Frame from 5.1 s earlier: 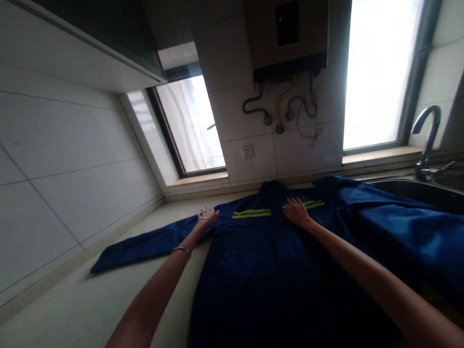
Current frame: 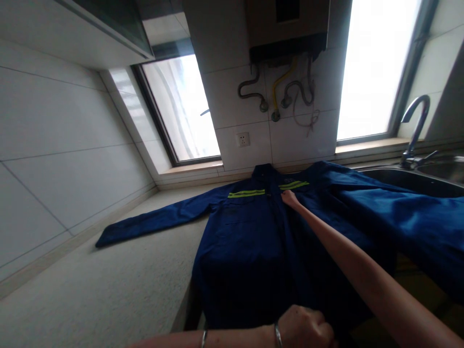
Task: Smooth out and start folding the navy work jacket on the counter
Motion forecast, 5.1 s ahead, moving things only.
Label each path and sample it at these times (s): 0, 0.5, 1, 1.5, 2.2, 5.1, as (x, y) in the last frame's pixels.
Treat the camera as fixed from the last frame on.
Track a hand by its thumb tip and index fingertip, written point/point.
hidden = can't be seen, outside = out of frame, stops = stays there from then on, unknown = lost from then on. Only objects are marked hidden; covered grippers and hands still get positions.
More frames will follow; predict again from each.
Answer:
left hand: outside/(317, 339) (299, 275)/(299, 295) (296, 270)/(288, 287) (296, 274)/(289, 281) (313, 301)/(314, 294) (262, 281)/(276, 265)

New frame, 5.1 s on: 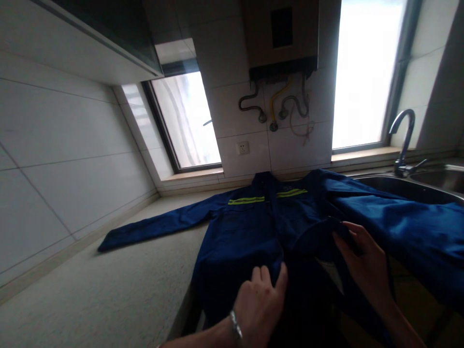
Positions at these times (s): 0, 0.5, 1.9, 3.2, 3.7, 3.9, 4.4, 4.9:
left hand: (259, 280)/(272, 265) (276, 240)/(274, 233) (281, 261)/(287, 253) (284, 265)/(297, 265) (290, 267)/(295, 261) (293, 275)/(298, 269) (284, 263)/(290, 254) (296, 287)/(302, 290)
right hand: (335, 236)/(338, 226) (318, 251)/(313, 239) (324, 269)/(308, 260) (316, 268)/(306, 262) (312, 267)/(304, 260) (311, 271)/(302, 265) (321, 284)/(321, 289) (301, 278)/(301, 296)

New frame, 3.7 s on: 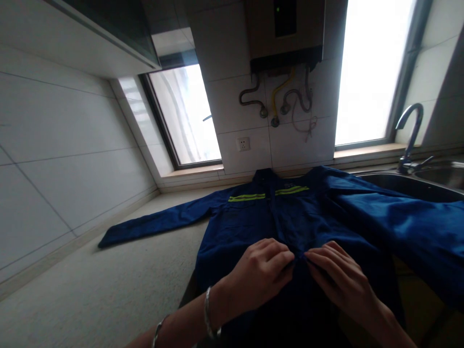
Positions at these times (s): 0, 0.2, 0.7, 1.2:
left hand: (293, 268)/(297, 262) (295, 277)/(301, 271) (286, 263)/(292, 255) (299, 289)/(304, 292)
right hand: (315, 268)/(306, 261) (315, 273)/(304, 266) (325, 286)/(324, 291) (304, 279)/(303, 297)

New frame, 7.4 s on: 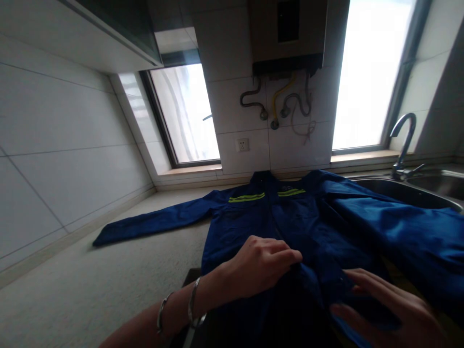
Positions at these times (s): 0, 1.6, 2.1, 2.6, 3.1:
left hand: (289, 262)/(300, 259) (282, 217)/(284, 209) (280, 229)/(286, 223) (275, 232)/(278, 230) (245, 219)/(243, 211)

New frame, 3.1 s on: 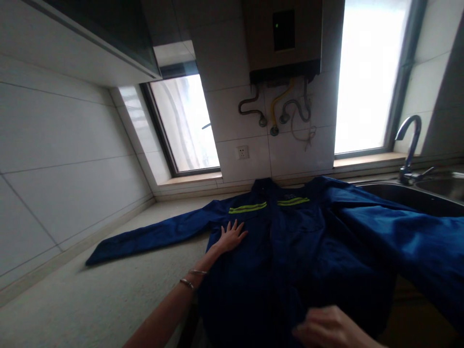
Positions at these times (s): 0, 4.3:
left hand: (246, 233)/(244, 223) (267, 230)/(264, 220)

